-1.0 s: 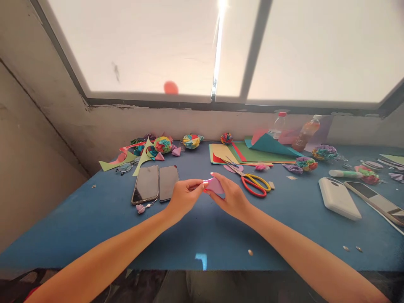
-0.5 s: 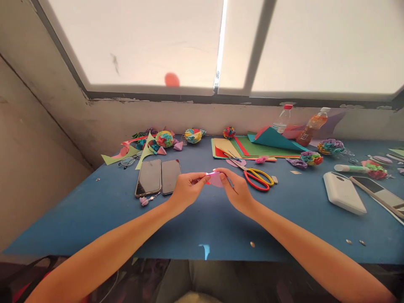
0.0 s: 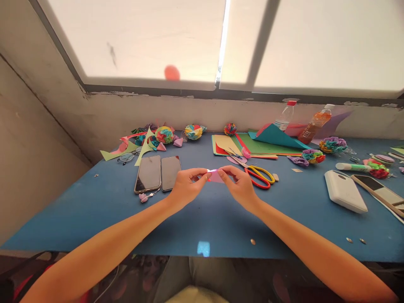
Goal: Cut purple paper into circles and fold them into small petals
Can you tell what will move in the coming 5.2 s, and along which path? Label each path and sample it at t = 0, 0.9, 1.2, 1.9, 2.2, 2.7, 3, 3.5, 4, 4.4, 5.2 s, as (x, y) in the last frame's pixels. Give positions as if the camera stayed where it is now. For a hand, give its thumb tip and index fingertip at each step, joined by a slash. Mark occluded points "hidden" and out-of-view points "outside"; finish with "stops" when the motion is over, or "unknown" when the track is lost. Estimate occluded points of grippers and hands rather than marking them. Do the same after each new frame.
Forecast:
folded purple paper piece: (215, 176) (214, 182) (213, 182) (213, 182) (217, 181) (215, 180) (213, 186) (214, 185) (215, 191) (165, 165) (165, 165)
small plastic bag with pink contents: (246, 153) (246, 153) (246, 153) (246, 153) (246, 153) (246, 153) (246, 153) (246, 153) (246, 154) (250, 156) (229, 162)
left hand: (211, 175)/(211, 176) (209, 179)/(212, 183) (208, 182)/(204, 189) (209, 177)/(209, 184) (211, 175)/(210, 183) (207, 174)/(206, 181) (211, 178)/(209, 186) (208, 179)/(207, 187) (208, 185)/(208, 185) (210, 180)/(211, 183) (209, 171)/(209, 167)
right hand: (219, 172)/(216, 174) (216, 178)/(212, 180) (215, 179)/(212, 182) (214, 179)/(212, 181) (217, 175)/(215, 179) (218, 170)/(218, 177) (215, 178)/(214, 184) (226, 164)/(239, 176) (242, 155)/(245, 155) (245, 155)/(244, 158) (226, 157)/(224, 163)

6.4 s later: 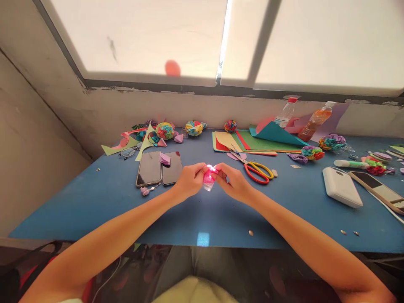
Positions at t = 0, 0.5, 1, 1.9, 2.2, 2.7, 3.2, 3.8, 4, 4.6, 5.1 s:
left hand: (206, 168)/(200, 179) (211, 170)/(216, 170) (219, 184)/(217, 188) (212, 183)/(209, 188) (214, 178)/(206, 184) (218, 173)/(211, 183) (219, 175)/(209, 185) (215, 178)/(208, 186) (213, 180)/(207, 187) (212, 173)/(213, 183) (212, 177)/(209, 187)
right hand: (214, 176)/(214, 177) (216, 174)/(217, 178) (215, 175)/(230, 184) (217, 179)/(214, 177) (215, 178)/(207, 167) (221, 173)/(211, 171) (219, 175)/(211, 174) (216, 174)/(214, 174) (215, 174)/(214, 174) (221, 169)/(216, 171) (220, 170)/(215, 175)

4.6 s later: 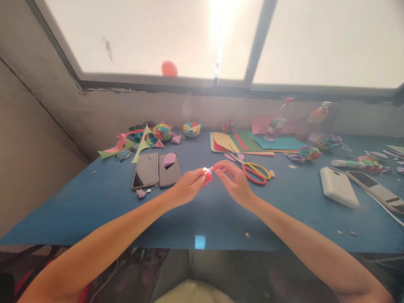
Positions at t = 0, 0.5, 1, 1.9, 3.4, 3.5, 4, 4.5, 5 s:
small plastic bag with pink contents: (207, 176) (208, 177) (210, 179) (205, 183) hidden hidden (195, 171) (191, 159) (191, 160)
left hand: (209, 175)/(210, 185) (208, 180)/(205, 189) (212, 181)/(210, 189) (208, 188)/(204, 192) (194, 160)/(189, 172) (197, 162)/(189, 174) (200, 168)/(194, 177) (194, 161)/(195, 163) (196, 165)/(196, 159)
right hand: (217, 171)/(212, 173) (216, 172)/(211, 177) (212, 178)/(208, 175) (213, 176)/(212, 179) (213, 179)/(213, 181) (211, 181)/(208, 184) (204, 184)/(203, 186) (213, 169)/(215, 179) (206, 184)/(203, 187)

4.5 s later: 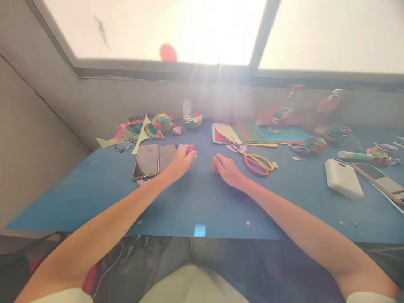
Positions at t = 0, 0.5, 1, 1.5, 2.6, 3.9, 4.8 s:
folded purple paper piece: (182, 148) (182, 148) (182, 148) (182, 148) (198, 173) (208, 159) (210, 162)
small plastic bag with pink contents: (191, 149) (191, 150) (191, 148) (278, 150) stops
left hand: (195, 151)/(195, 153) (196, 155)/(196, 149) (194, 146)/(194, 142) unknown
right hand: (214, 159)/(216, 169) (206, 174)/(203, 177) (212, 157)/(214, 164) (212, 160)/(213, 164) (213, 163)/(215, 164) (217, 160)/(213, 161) (215, 163)/(208, 162)

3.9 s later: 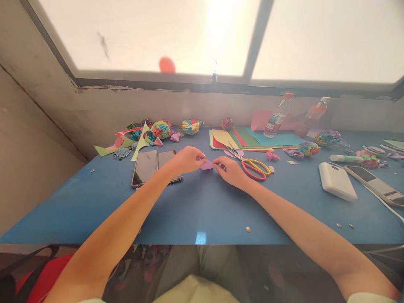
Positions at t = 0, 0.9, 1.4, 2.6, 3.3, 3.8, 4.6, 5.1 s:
left hand: (206, 160)/(205, 164) (211, 167)/(207, 167) (204, 162)/(210, 158) (206, 165)/(207, 161) (199, 167)/(207, 163) (201, 167)/(207, 162) stops
right hand: (216, 166)/(212, 166) (214, 169)/(207, 168) (213, 170)/(209, 170) (213, 169)/(209, 171) (212, 169)/(208, 168) (218, 171)/(209, 173) (215, 174)/(209, 174) (218, 176)/(210, 175)

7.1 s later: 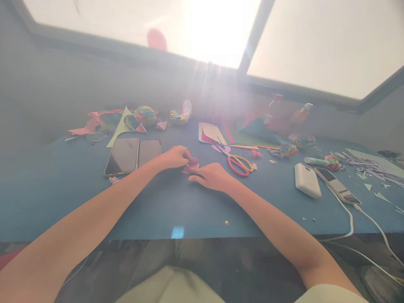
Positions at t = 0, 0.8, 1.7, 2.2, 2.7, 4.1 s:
left hand: (188, 161)/(190, 165) (184, 160)/(189, 167) (189, 167)/(188, 169) (187, 168)/(187, 170) (185, 168)/(188, 169) (183, 169)/(183, 172)
right hand: (190, 178)/(187, 171) (189, 182)/(188, 170) (184, 182)/(187, 171) stops

